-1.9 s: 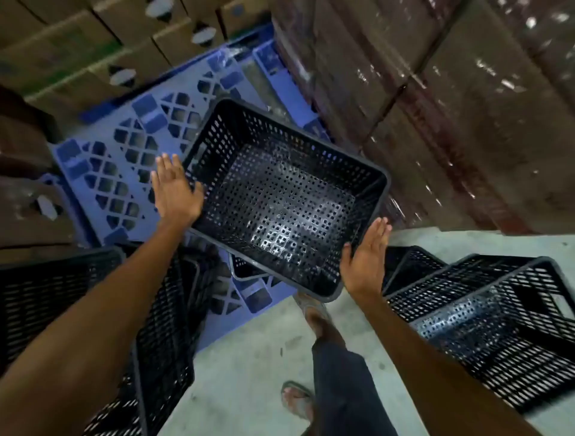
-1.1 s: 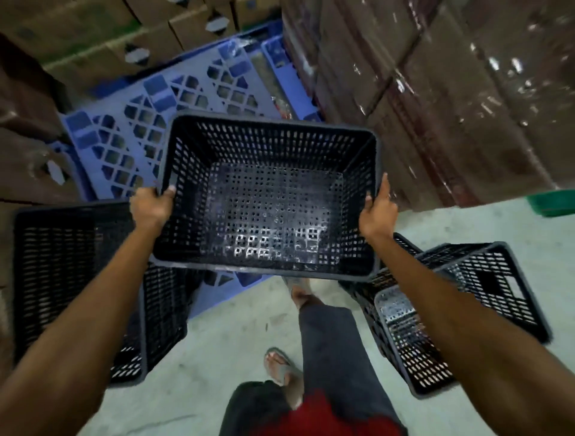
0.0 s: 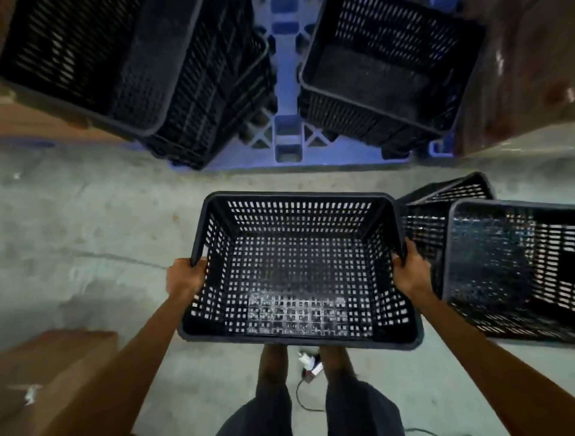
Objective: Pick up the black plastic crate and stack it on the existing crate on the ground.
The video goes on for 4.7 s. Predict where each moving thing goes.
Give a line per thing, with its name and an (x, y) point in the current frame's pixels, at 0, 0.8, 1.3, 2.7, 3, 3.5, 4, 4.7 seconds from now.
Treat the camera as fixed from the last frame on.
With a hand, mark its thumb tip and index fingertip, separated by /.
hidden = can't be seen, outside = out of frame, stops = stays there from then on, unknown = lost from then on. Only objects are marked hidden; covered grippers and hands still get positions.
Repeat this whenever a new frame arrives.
black perforated plastic crate: (301, 270) (293, 216) (292, 213) (292, 213) (292, 213) hidden hidden hidden
black perforated plastic crate: (386, 76) (386, 76) (386, 76) (362, 90) (352, 113) (302, 214) (299, 237) (299, 229)
left hand: (205, 256)/(201, 272) (236, 231)/(228, 229) (297, 228)/(290, 212) (301, 57)/(296, 49) (264, 81)/(254, 69) (190, 233)/(183, 220) (198, 248)/(193, 237) (203, 245)/(198, 235)
right hand: (398, 255)/(403, 241) (353, 219)/(364, 209) (345, 249)/(356, 229) (467, 95)/(477, 94) (497, 112)/(504, 111) (419, 212)/(422, 212) (391, 233)/(395, 232) (383, 234)/(390, 226)

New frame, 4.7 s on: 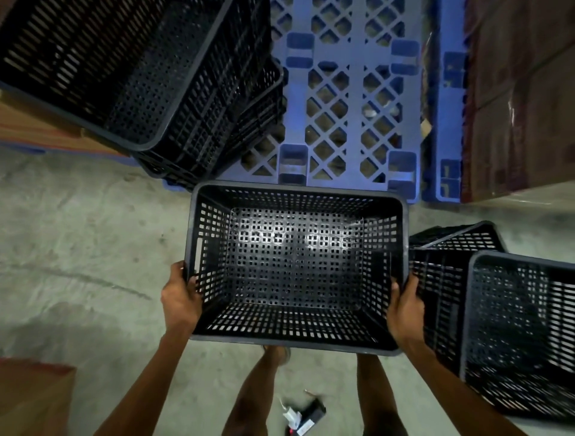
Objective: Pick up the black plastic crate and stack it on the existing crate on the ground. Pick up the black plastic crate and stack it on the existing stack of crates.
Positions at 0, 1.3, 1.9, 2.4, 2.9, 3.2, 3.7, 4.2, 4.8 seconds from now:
black perforated plastic crate: (298, 265) (293, 254) (296, 254) (298, 253) (298, 256) (298, 270) stops
left hand: (189, 279)/(184, 267) (192, 263)/(185, 262) (196, 260)/(190, 264) (208, 260)/(197, 229) (215, 279)/(206, 233) (221, 296)/(218, 267) outside/(144, 373) outside/(6, 290) outside
right hand: (397, 283)/(405, 274) (392, 276)/(400, 273) (397, 280)/(404, 280) (392, 266)/(400, 239) (383, 281)/(396, 244) (376, 310)/(383, 282) (295, 397)/(295, 350) (131, 178)/(160, 122) outside

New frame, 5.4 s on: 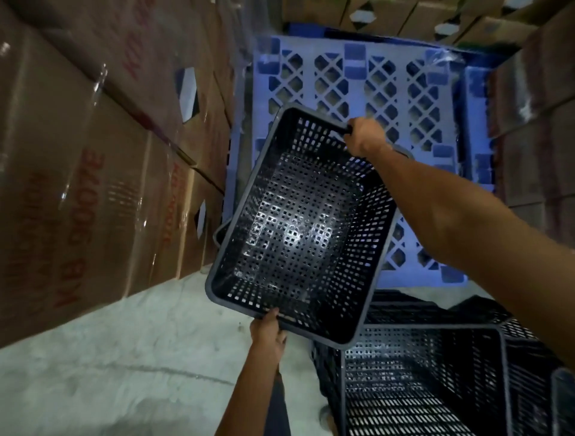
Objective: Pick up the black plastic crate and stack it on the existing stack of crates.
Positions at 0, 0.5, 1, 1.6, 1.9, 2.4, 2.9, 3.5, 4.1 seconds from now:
black perforated plastic crate: (304, 227) (320, 246) (392, 344) outside outside (446, 407) (435, 393) (428, 393) (415, 385)
left hand: (280, 311)/(280, 312) (222, 315)/(219, 313) (277, 354)/(260, 354) outside outside outside outside outside outside
right hand: (349, 135)/(356, 140) (466, 208)/(486, 234) outside outside outside outside outside outside outside

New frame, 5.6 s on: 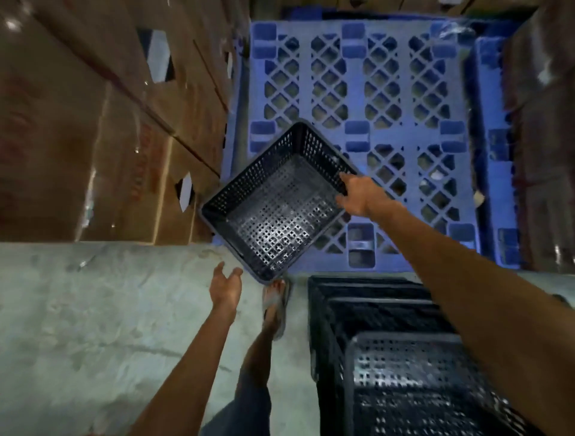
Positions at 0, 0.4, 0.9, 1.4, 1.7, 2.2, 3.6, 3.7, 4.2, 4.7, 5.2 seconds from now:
black perforated plastic crate: (280, 202) (278, 197) (290, 201) (348, 143) outside outside outside outside (547, 430) (538, 413) (543, 426)
left hand: (238, 269)/(222, 263) (245, 246)/(234, 249) (235, 251)/(234, 251) (203, 211)/(200, 207) unknown
right hand: (336, 194)/(345, 175) (328, 168)/(339, 144) (351, 160)/(353, 159) outside/(565, 116) unknown

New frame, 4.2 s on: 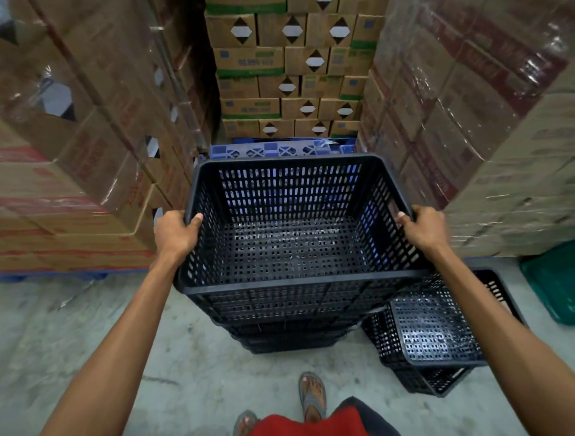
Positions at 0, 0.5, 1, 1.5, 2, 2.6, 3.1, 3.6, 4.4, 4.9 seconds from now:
black perforated plastic crate: (296, 238) (296, 237) (297, 242) (293, 238) (295, 242) (305, 309) stops
black perforated plastic crate: (445, 324) (445, 324) (445, 324) (445, 324) (445, 324) (445, 324) (445, 324) (439, 316) (460, 301) (546, 228)
left hand: (201, 213)/(196, 230) (202, 213)/(196, 229) (199, 217)/(180, 188) (211, 238)/(189, 199) (213, 235)/(191, 197) (453, 252)/(465, 221) (459, 321)/(455, 307) (405, 329)/(388, 321) (407, 299)/(401, 296) (479, 187)/(468, 186)
right hand: (399, 212)/(406, 218) (400, 217)/(409, 222) (390, 230)/(407, 198) (386, 230)/(403, 200) (383, 229)/(402, 197) (500, 271)/(535, 247) (535, 316)/(542, 300) (515, 321)/(525, 311) (574, 300)/(572, 305) outside

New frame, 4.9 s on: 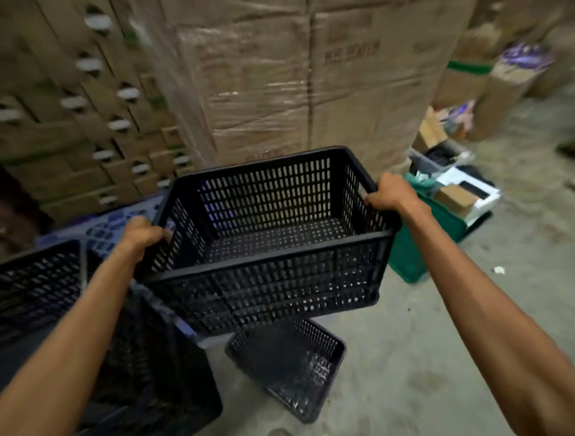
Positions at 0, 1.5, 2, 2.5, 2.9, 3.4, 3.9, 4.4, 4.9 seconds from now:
black perforated plastic crate: (270, 243) outside outside outside outside outside outside outside outside
right hand: (364, 197)/(379, 198) outside outside outside outside outside outside outside outside

